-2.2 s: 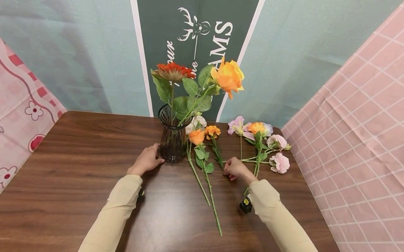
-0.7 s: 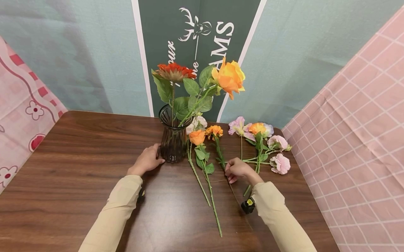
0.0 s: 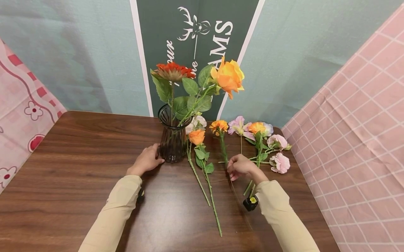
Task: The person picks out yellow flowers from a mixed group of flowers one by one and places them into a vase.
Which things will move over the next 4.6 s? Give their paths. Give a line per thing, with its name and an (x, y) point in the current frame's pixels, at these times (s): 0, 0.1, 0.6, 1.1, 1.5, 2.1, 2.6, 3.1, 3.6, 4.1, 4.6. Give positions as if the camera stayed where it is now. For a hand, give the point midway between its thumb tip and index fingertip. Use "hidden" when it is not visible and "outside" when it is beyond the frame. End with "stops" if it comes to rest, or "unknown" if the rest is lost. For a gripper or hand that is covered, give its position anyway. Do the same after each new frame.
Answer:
orange marigold with thin stem: (223, 146) (224, 145) (225, 144) (229, 141) (235, 140) (244, 138) (249, 136) (252, 137) (252, 138) (254, 138) (258, 136)
right hand: (233, 172) (234, 171) (233, 170) (235, 167) (238, 165) (241, 161) (243, 158) (244, 157) (244, 157) (245, 156) (247, 153)

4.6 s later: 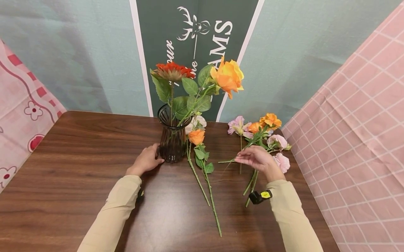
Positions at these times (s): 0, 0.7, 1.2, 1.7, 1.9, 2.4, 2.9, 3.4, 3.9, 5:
orange marigold with thin stem: (258, 136) (261, 135) (262, 135) (264, 132) (264, 131) (266, 127) (270, 122) (276, 116) (280, 110) (284, 94)
right hand: (247, 153) (250, 151) (250, 150) (250, 147) (251, 145) (252, 140) (256, 133) (260, 125) (261, 117) (248, 100)

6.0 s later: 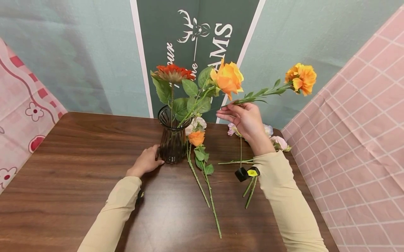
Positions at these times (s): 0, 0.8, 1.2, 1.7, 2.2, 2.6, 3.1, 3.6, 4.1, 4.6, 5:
orange marigold with thin stem: (273, 91) (256, 93) (252, 95) (245, 98) (242, 98) (244, 98) (240, 98) (236, 99) (231, 99) (228, 101) (227, 101)
right hand: (232, 105) (217, 111) (213, 114) (206, 117) (208, 119) (215, 115) (211, 114) (205, 116) (202, 116) (197, 119) (199, 120)

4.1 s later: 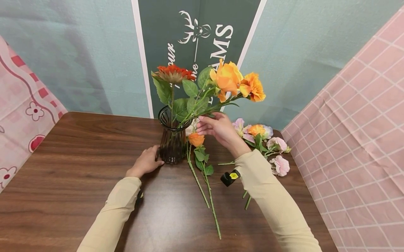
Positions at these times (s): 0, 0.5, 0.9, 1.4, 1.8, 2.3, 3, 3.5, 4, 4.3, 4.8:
right hand: (202, 117) (198, 120) (200, 121) (204, 125) (208, 141) (212, 160) (212, 177) (211, 181) stops

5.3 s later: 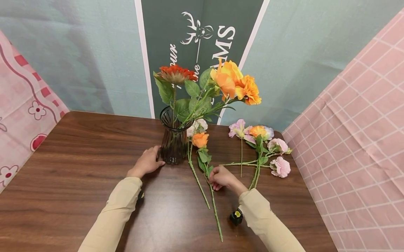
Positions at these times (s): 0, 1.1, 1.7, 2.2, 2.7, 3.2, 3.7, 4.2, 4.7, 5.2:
small yellow-orange rose with long stem: (208, 172) (213, 167) (223, 162) (233, 159) (238, 158) (240, 158) (241, 158) (243, 155) (244, 152) (247, 145)
right hand: (213, 184) (218, 178) (226, 171) (235, 166) (241, 164) (241, 164) (243, 163) (244, 161) (245, 158) (249, 150)

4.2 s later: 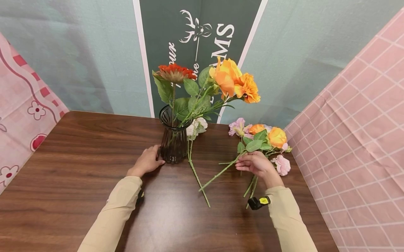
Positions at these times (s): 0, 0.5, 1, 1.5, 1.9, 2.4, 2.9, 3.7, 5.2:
small yellow-orange rose with long stem: (242, 154) (244, 150) (246, 143) (249, 136) (250, 127) (251, 118) (250, 109) (245, 104) (237, 100)
right hand: (243, 160) (245, 156) (248, 148) (251, 138) (253, 129) (253, 120) (252, 111) (244, 105) (228, 98)

